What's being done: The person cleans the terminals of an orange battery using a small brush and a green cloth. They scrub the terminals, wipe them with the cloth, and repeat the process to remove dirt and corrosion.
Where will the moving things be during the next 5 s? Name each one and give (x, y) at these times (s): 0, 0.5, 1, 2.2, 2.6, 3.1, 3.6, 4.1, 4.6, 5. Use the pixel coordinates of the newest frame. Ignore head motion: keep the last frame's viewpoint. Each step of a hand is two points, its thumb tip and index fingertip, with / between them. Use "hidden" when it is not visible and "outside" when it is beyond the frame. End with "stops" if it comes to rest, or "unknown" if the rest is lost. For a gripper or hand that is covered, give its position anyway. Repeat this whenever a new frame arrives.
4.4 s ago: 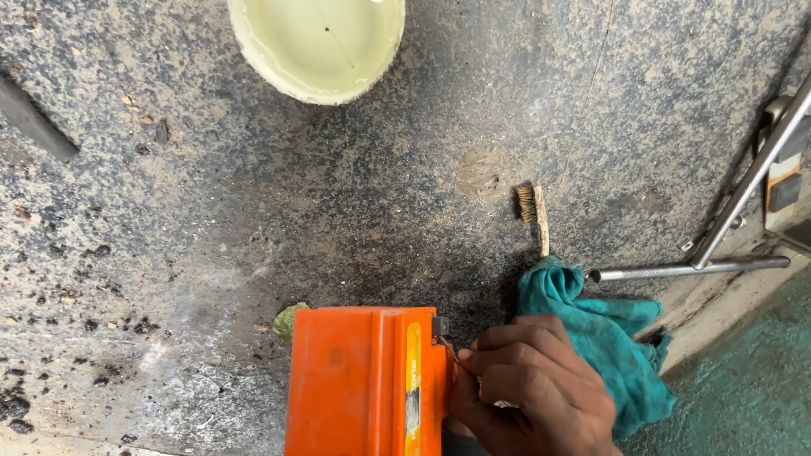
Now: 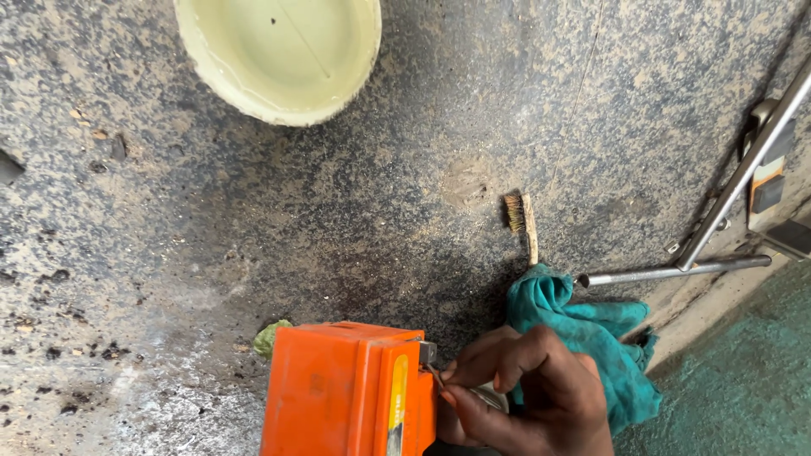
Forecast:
orange battery: hidden hidden (244, 396) (209, 424) (214, 410) (224, 330) (282, 271) (291, 347) (261, 406) (259, 412)
small thin pick: (437, 377) hidden hidden hidden hidden hidden hidden (395, 314) (386, 322) (381, 366)
right hand: (452, 392)/(510, 384) (439, 371)/(451, 354) (412, 391)/(408, 375) (360, 455)/(329, 451) (367, 407)/(361, 409) (399, 366)/(390, 355) (453, 356)/(454, 339) (413, 330)/(407, 314) (406, 336)/(401, 315) (393, 366)/(428, 364)

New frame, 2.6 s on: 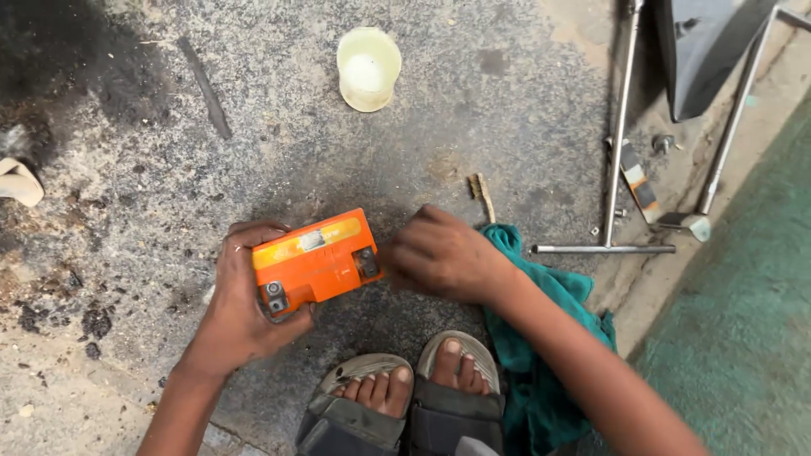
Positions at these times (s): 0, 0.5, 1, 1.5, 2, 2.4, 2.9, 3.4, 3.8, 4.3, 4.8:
orange battery: (318, 262) (313, 246) (334, 238) (353, 244) (349, 238) (348, 241) (346, 236) (338, 234) (340, 235) (337, 234) (330, 233)
small thin pick: hidden hidden hidden (405, 250) (401, 246) (401, 251) (422, 237) (398, 247) stops
left hand: (308, 303)/(278, 233) (310, 281)/(273, 225) (303, 255)/(291, 197) (341, 271)/(327, 194) (342, 281)/(328, 195) (335, 289)/(328, 191) (332, 282)/(322, 192) (325, 277)/(313, 191) (331, 286)/(319, 191) (323, 282)/(310, 188) (320, 278)/(303, 190)
right hand: (395, 269)/(394, 254) (410, 269)/(405, 258) (440, 250)/(440, 244) (417, 257)/(412, 253) (413, 251)/(409, 245) (408, 252)/(426, 249) (432, 240)/(455, 234) (410, 245)/(432, 237) (403, 246)/(427, 242) (403, 250)/(430, 248) (406, 245)/(431, 239)

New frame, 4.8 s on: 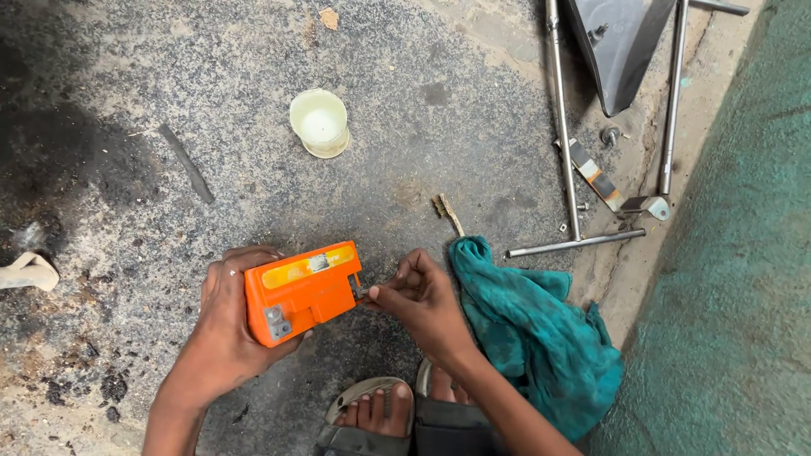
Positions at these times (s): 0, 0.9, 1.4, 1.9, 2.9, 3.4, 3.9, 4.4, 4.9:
right hand: (378, 290)/(400, 280) (385, 283)/(405, 268) (380, 291)/(384, 265) (379, 294)/(379, 285) (373, 304)/(395, 297) (374, 299)/(390, 293) (370, 300)/(393, 292) (373, 293)/(390, 283) (371, 294)/(373, 284)

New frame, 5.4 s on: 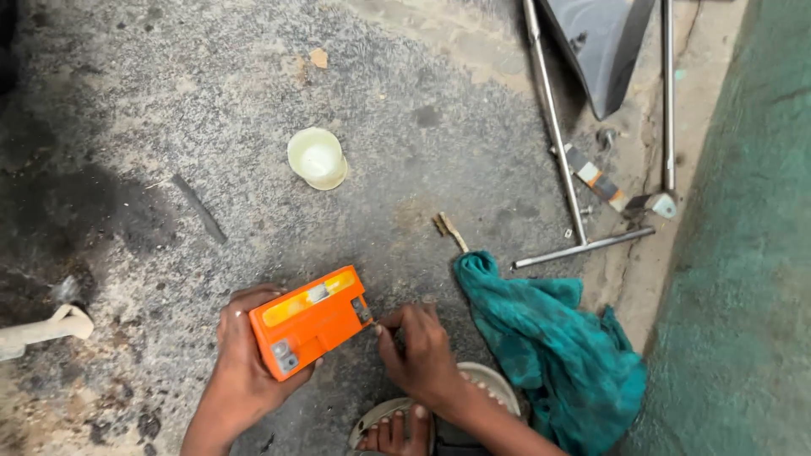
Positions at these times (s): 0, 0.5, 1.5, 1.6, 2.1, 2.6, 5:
orange battery: (310, 320) (319, 317) (316, 318) (314, 316) (318, 316) (296, 330) (371, 345)
small cleaning brush: (452, 232) (452, 232) (452, 232) (452, 232) (452, 232) (452, 232) (466, 262)
left hand: (315, 358)/(279, 297) (321, 358)/(285, 296) (325, 358)/(285, 294) (328, 356)/(284, 295) (329, 354)/(285, 294) (307, 367)/(260, 313) unknown
right hand: (384, 330)/(392, 327) (385, 325)/(390, 322) (381, 324)/(389, 323) (379, 324)/(389, 323) (377, 318)/(390, 326) (394, 313)/(389, 298) (475, 280)/(487, 277)

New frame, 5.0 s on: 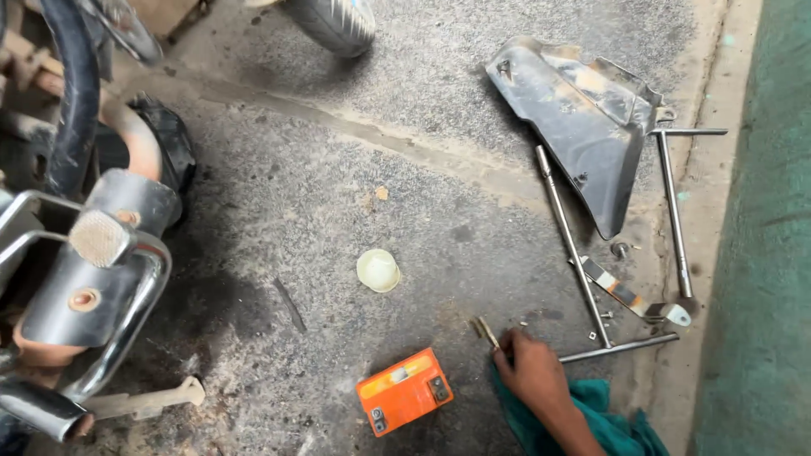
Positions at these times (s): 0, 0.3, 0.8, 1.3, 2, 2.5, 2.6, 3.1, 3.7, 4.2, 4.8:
small cleaning brush: (489, 337) (520, 346) (507, 348) (488, 364) (471, 365) (481, 365) (477, 377) (474, 385) (452, 379) (447, 382) (484, 387)
right hand: (496, 352)/(508, 350) (520, 360)/(534, 358) (517, 340)/(522, 336) (491, 364)/(489, 365) (472, 369)/(472, 362) (488, 372)/(497, 371) (480, 384)/(488, 387) (482, 390)/(495, 390) (465, 390)/(465, 378) (461, 397)/(471, 392) (498, 399)/(509, 395)

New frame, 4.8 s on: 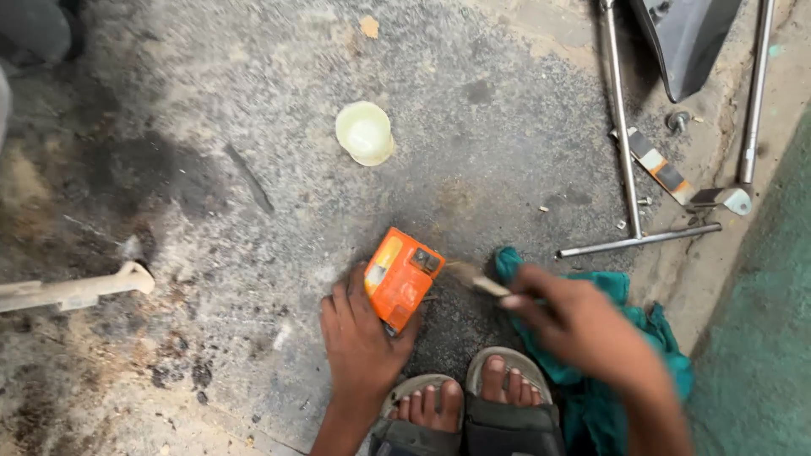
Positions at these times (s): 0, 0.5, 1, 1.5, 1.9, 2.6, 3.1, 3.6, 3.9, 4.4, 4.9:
orange battery: (402, 279) (403, 276) (410, 293) (399, 287) (399, 287) (403, 288) (363, 258) (356, 256) stops
small cleaning brush: (494, 289) (464, 294) (521, 287) (471, 320) (445, 300) (486, 193) (466, 258) (416, 272) (414, 278) (404, 273) (418, 270)
left hand: (414, 310)/(360, 266) (413, 312)/(361, 267) (376, 318)/(399, 254) (379, 360)/(348, 329) (428, 405)/(423, 378) (373, 325)/(413, 261) (377, 283)/(325, 260) (379, 277)/(308, 255) stops
right hand: (509, 302)/(521, 297) (473, 307)/(482, 296) (534, 296)/(532, 286) (492, 325)/(478, 314) (469, 297)/(444, 292) (507, 240)/(500, 205) (479, 294)/(465, 277) (436, 299)/(430, 278) (440, 305)/(431, 287) (434, 307)/(425, 283) (449, 302)/(442, 283)

